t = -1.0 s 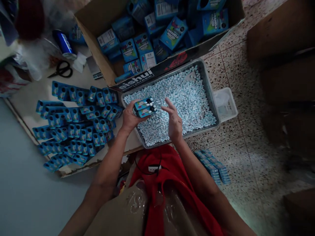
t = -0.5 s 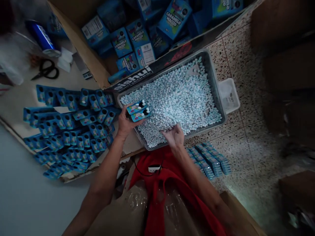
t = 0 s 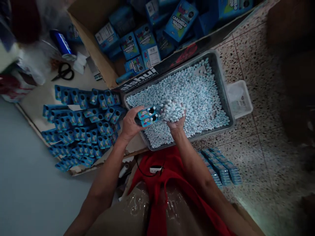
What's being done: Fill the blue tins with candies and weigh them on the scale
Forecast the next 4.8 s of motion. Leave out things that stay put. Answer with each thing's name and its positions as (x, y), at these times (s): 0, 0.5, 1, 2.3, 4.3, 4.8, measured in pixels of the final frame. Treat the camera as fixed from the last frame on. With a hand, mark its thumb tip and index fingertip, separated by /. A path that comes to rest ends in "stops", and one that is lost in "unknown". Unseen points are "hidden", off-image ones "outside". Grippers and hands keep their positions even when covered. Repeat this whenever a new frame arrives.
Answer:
pair of blue candy tins: (147, 117) (150, 117) (155, 111) (148, 119) (105, 161) (105, 148)
blue candy tin: (181, 21) (181, 21) (181, 21) (181, 21) (181, 21) (174, 28)
left hand: (148, 123)/(143, 109) (156, 122)/(152, 107) (158, 120)/(152, 104) (153, 126)/(143, 112) (113, 153)/(105, 161) (101, 134)/(98, 136)

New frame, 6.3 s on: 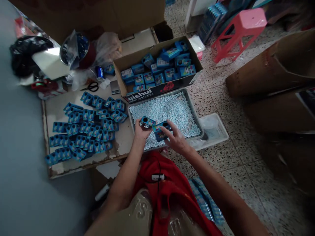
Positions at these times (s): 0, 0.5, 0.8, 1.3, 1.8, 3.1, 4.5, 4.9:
blue candy tin: (147, 123) (151, 131) (150, 134) (145, 130) (148, 128) (157, 123) (147, 118) (147, 117)
blue candy tin: (163, 131) (164, 136) (157, 138) (153, 131) (151, 133) (159, 128) (149, 123) (148, 122)
left hand: (142, 115)/(144, 119) (151, 125)/(151, 127) (152, 124)/(150, 126) (150, 133)/(145, 127) (154, 134)/(144, 126) (160, 131)/(154, 118) (153, 125)/(147, 115) (151, 125)/(145, 113)
right hand: (167, 135)/(158, 128) (166, 142)/(161, 133) (158, 143)/(156, 133) (152, 140)/(154, 123) (151, 141)/(150, 126) (157, 106)/(156, 110) (160, 103)/(155, 112) (157, 109)/(152, 116)

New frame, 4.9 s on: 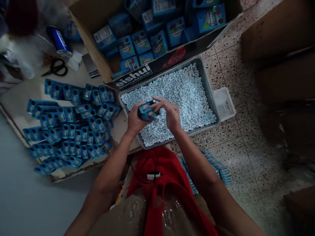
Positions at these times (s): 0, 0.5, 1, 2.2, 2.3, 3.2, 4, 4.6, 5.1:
blue candy tin: (146, 108) (142, 111) (143, 109) (140, 105) (140, 107) (145, 111) (144, 107) (132, 126) (106, 116)
blue candy tin: (149, 115) (146, 118) (146, 116) (144, 112) (145, 114) (147, 117) (147, 115) (136, 134) (112, 127)
left hand: (154, 119)/(144, 105) (150, 122)/(140, 108) (148, 120)/(141, 106) (149, 120)/(137, 103) (148, 122)/(137, 106) (152, 121)/(145, 106) (148, 119)/(140, 105) (137, 144)/(123, 126) (95, 117)/(92, 111)
right hand: (165, 102)/(157, 113) (172, 98)/(184, 92) (175, 94)/(165, 100) (182, 128)/(179, 130) (177, 122)/(174, 125) (168, 100)/(153, 108) (172, 115)/(171, 111) (138, 139)/(129, 125) (122, 129)/(116, 123)

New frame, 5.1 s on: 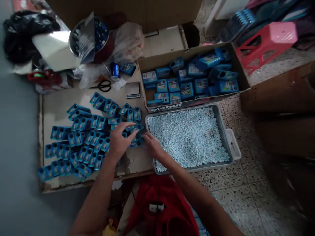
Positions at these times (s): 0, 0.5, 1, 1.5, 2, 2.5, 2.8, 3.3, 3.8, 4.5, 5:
blue candy tin: (134, 130) (136, 136) stops
blue candy tin: (150, 77) (150, 77) (139, 80) (147, 97) (172, 114) (171, 148) (159, 129) (172, 129) (188, 136) (175, 133) (177, 132)
blue candy tin: (161, 86) (161, 86) (162, 86) (183, 104) (192, 126) (175, 159) (162, 137) (175, 137) (187, 145) (177, 139) (178, 139)
left hand: (137, 130)/(136, 124) (153, 87)/(154, 76) (145, 90)/(141, 75) (153, 106)/(153, 101) (177, 120)/(173, 116) (179, 157)/(171, 147) (160, 136)/(159, 130) (173, 136)/(170, 121) (190, 153)/(187, 131) (178, 145)/(179, 130) (179, 142)/(179, 128)
right hand: (144, 145)/(141, 138) (169, 95)/(167, 92) (161, 89)/(162, 81) (179, 107)/(185, 99) (198, 127)/(198, 114) (181, 149)/(179, 144) unknown

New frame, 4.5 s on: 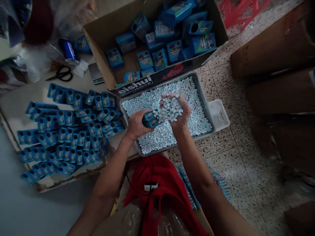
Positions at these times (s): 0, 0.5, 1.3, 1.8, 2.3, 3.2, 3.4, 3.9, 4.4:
blue candy tin: (149, 116) (151, 115) (142, 116) (135, 120) (142, 115) (140, 113) (140, 115) (142, 115) (147, 119)
blue candy tin: (152, 122) (153, 121) (145, 122) (139, 125) (146, 121) (144, 119) (143, 121) (145, 121) (149, 125)
left hand: (154, 127)/(153, 112) (155, 125)/(152, 110) (148, 126)/(144, 112) (142, 129)/(134, 115) (146, 125)/(141, 111) (148, 123)/(138, 109) (147, 126)/(138, 112) (148, 124)/(139, 112) (147, 126)/(147, 113)
right hand: (178, 96)/(166, 99) (179, 96)/(163, 100) (154, 104)/(150, 106) (150, 110)/(153, 104) (162, 101)/(161, 106) (168, 129)/(173, 123) (171, 131)/(180, 125) (163, 106)/(166, 107) (165, 103)/(155, 111)

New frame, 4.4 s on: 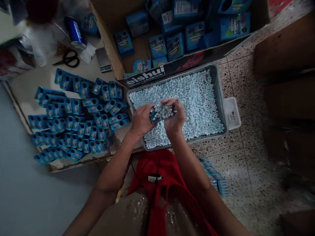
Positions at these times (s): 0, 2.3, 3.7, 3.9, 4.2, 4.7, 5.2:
blue candy tin: (154, 113) (109, 136) stops
blue candy tin: (156, 119) (116, 137) stops
blue candy tin: (141, 66) (141, 72) (146, 130) (148, 122) (152, 112) (166, 117) (158, 113)
blue candy tin: (158, 47) (154, 51) (143, 120) (147, 113) (151, 102) (167, 108) (158, 106)
left hand: (154, 121)/(155, 107) (141, 77)/(144, 66) (153, 132)/(145, 123) unknown
right hand: (179, 98)/(165, 106) (148, 54)/(147, 47) (178, 108)/(176, 107) (186, 87)/(184, 82) (175, 92)/(172, 89) unknown

